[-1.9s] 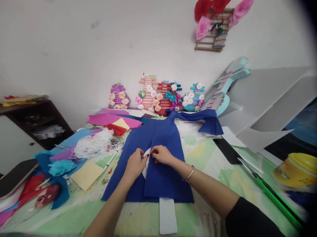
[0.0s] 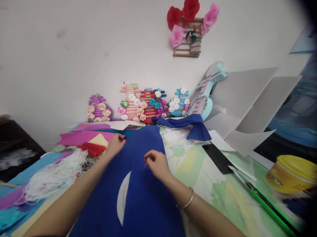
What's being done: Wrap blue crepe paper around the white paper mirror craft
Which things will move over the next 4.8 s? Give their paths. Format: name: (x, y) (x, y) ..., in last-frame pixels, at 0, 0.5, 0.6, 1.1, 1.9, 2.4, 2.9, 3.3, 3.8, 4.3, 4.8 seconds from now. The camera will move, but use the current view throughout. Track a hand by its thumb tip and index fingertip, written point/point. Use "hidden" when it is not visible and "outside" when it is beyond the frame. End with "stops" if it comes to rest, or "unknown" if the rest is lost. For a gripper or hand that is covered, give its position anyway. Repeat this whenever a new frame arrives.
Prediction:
large blue crepe paper sheet: (139, 172) (139, 170) (140, 170) (139, 167) (136, 171) (137, 166) (157, 168) (156, 166) (156, 169) stops
left hand: (127, 141)/(125, 140) (136, 176)/(135, 169) (136, 176)/(135, 169) (137, 176)/(136, 169) (137, 175)/(138, 166) (126, 170)/(128, 163) (113, 152)/(108, 149) (117, 151)/(114, 143) (115, 149)/(115, 142) (125, 146)/(127, 145) (139, 157)/(146, 155)
right hand: (150, 159)/(144, 158) (161, 137)/(163, 135) (164, 136)/(166, 135) (159, 125)/(160, 124) (138, 153)/(137, 150) (166, 147)/(165, 148) (201, 151)/(200, 151) (178, 145)/(180, 134) (190, 139)/(191, 139) (168, 151)/(162, 151) (162, 155)/(157, 154)

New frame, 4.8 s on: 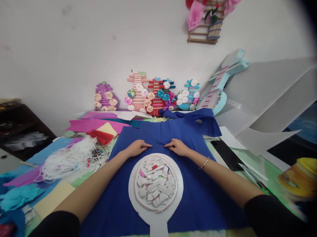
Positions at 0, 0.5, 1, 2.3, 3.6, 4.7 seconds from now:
large blue crepe paper sheet: (162, 161) (162, 161) (162, 161) (160, 132) (167, 184) (170, 197)
left hand: (147, 148)/(153, 146) (149, 146)/(154, 142) (144, 144)/(148, 141) (116, 107)/(115, 103) (91, 205)/(94, 187) (90, 219)/(87, 208)
right hand: (169, 148)/(164, 147) (166, 144)/(161, 142) (174, 140)/(169, 138) (202, 103)/(206, 103) (243, 193)/(246, 194) (250, 208)/(249, 203)

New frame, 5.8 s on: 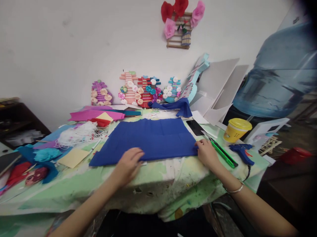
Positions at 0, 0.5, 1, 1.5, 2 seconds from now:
left hand: (140, 160)/(143, 153) (170, 170)/(168, 157) (168, 172)/(169, 157) (167, 172)/(168, 158) (139, 174)/(138, 157)
right hand: (201, 149)/(196, 146) (176, 164)/(170, 155) (176, 167)/(183, 156) (182, 163)/(185, 150) (188, 163)/(191, 150)

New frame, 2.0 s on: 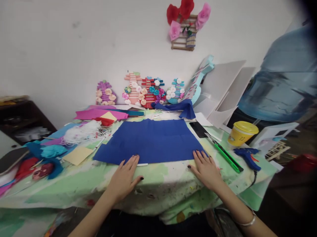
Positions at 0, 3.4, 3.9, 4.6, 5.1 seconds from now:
large blue crepe paper sheet: (150, 141) (132, 160) (140, 156) (155, 150) (150, 152)
white paper mirror craft: (143, 165) hidden hidden (153, 113) (151, 114)
right hand: (190, 165)/(194, 152) (174, 151)/(175, 140) (179, 139)/(182, 132) (187, 132)/(186, 127) (189, 133)/(186, 127)

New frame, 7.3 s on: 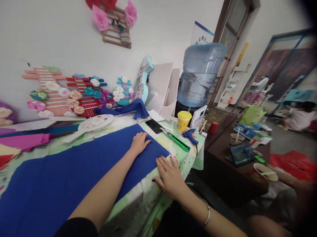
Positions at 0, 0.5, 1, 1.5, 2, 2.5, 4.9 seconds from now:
left hand: (150, 140)/(148, 137) (161, 165)/(165, 162) (147, 189)/(151, 174) outside/(95, 217) outside outside unknown
right hand: (152, 178)/(154, 160) (163, 170)/(162, 158) (163, 172)/(162, 159) (164, 170)/(162, 159) (163, 169)/(162, 159) (129, 205)/(120, 193) (165, 166)/(164, 154)

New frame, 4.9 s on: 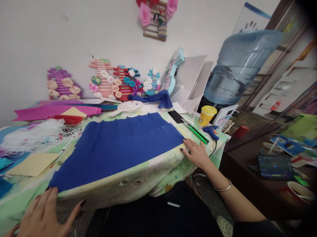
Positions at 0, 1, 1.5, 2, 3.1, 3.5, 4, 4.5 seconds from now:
large blue crepe paper sheet: (121, 145) (129, 142) (126, 112) (127, 78) (138, 116) (135, 116) stops
right hand: (183, 149)/(182, 140) (159, 150)/(153, 149) (162, 88)/(161, 89) (165, 84)/(161, 84) (115, 142)/(114, 141) (116, 139)/(116, 142) (136, 132)/(136, 135) (150, 129)/(149, 130)

